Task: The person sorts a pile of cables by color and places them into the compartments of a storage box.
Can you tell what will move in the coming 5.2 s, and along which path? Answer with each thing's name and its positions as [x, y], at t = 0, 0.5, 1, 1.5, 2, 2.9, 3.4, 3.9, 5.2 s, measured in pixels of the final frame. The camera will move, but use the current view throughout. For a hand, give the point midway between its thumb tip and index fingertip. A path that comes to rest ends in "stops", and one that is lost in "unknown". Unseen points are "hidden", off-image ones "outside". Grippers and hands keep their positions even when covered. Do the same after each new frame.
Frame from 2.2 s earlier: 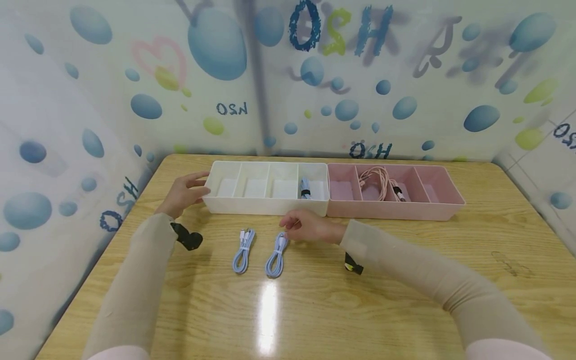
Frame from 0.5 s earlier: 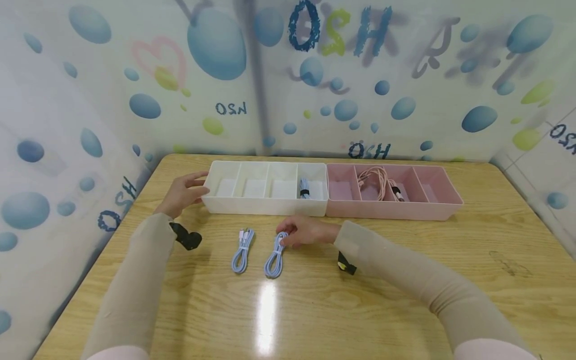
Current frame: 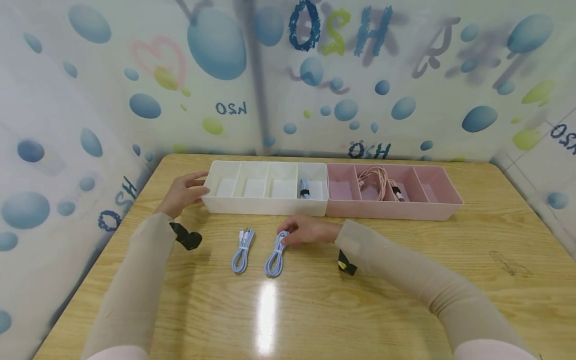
coiled light blue cable: [276, 254] [278, 253] [280, 254] [279, 254] [280, 253] [283, 249] [284, 245] [284, 241] [287, 209]
right hand: [274, 240] [274, 238] [274, 237] [275, 238] [276, 238] [279, 233] [280, 229] [278, 225] [282, 192]

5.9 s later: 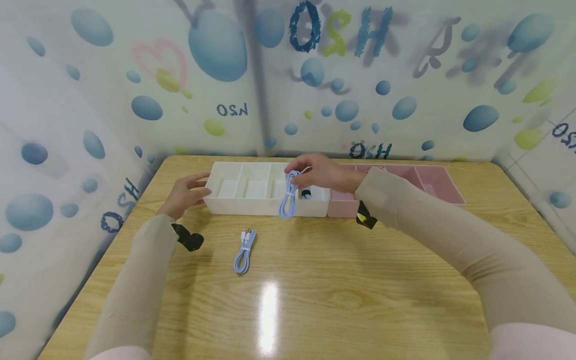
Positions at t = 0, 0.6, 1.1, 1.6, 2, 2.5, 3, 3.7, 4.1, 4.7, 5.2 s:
coiled light blue cable: [290, 194] [287, 182] [288, 177] [289, 170] [287, 171] [283, 177] [280, 179] [278, 182] [276, 184] stops
right hand: [284, 177] [282, 165] [282, 159] [284, 154] [282, 155] [277, 160] [274, 163] [269, 166] [267, 170] [268, 175] [268, 178]

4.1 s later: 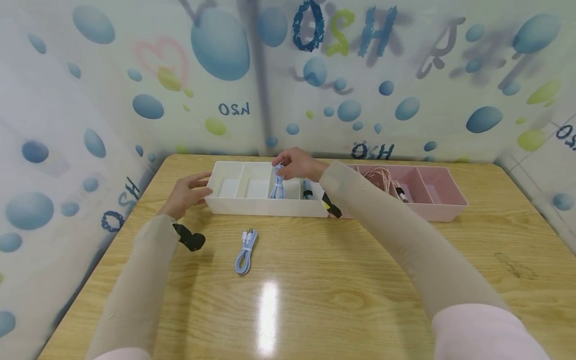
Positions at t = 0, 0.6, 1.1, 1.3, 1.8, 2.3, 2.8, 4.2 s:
right hand: [269, 170] [270, 175] [270, 178] [270, 181] [271, 179] [272, 177] [273, 177] [267, 189]

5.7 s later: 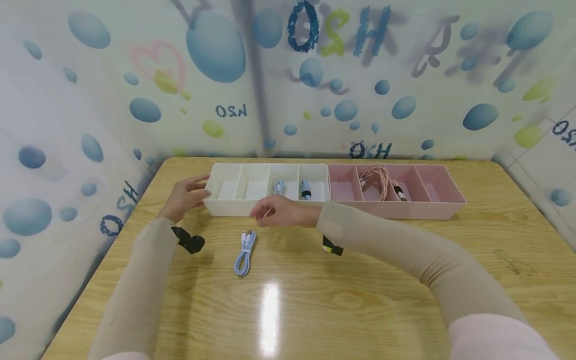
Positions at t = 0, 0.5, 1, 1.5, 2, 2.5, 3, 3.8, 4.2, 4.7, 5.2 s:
right hand: [250, 220] [247, 229] [246, 230] [245, 235] [244, 234] [242, 238] [243, 238] [244, 238] stops

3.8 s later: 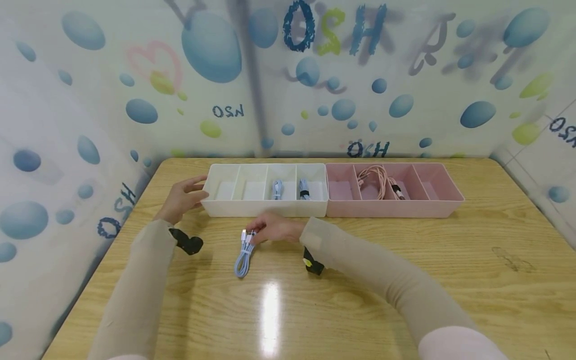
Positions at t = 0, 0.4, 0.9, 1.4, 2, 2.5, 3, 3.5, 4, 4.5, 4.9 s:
coiled light blue cable: [245, 254] [245, 254] [245, 251] [242, 246] [242, 246] [242, 244] [245, 234] [246, 224] [247, 212] [247, 197] [245, 189]
right hand: [243, 238] [244, 241] [245, 242] [245, 242] [243, 241] [242, 236] [244, 227] [244, 215] [245, 202] [243, 189] [242, 180]

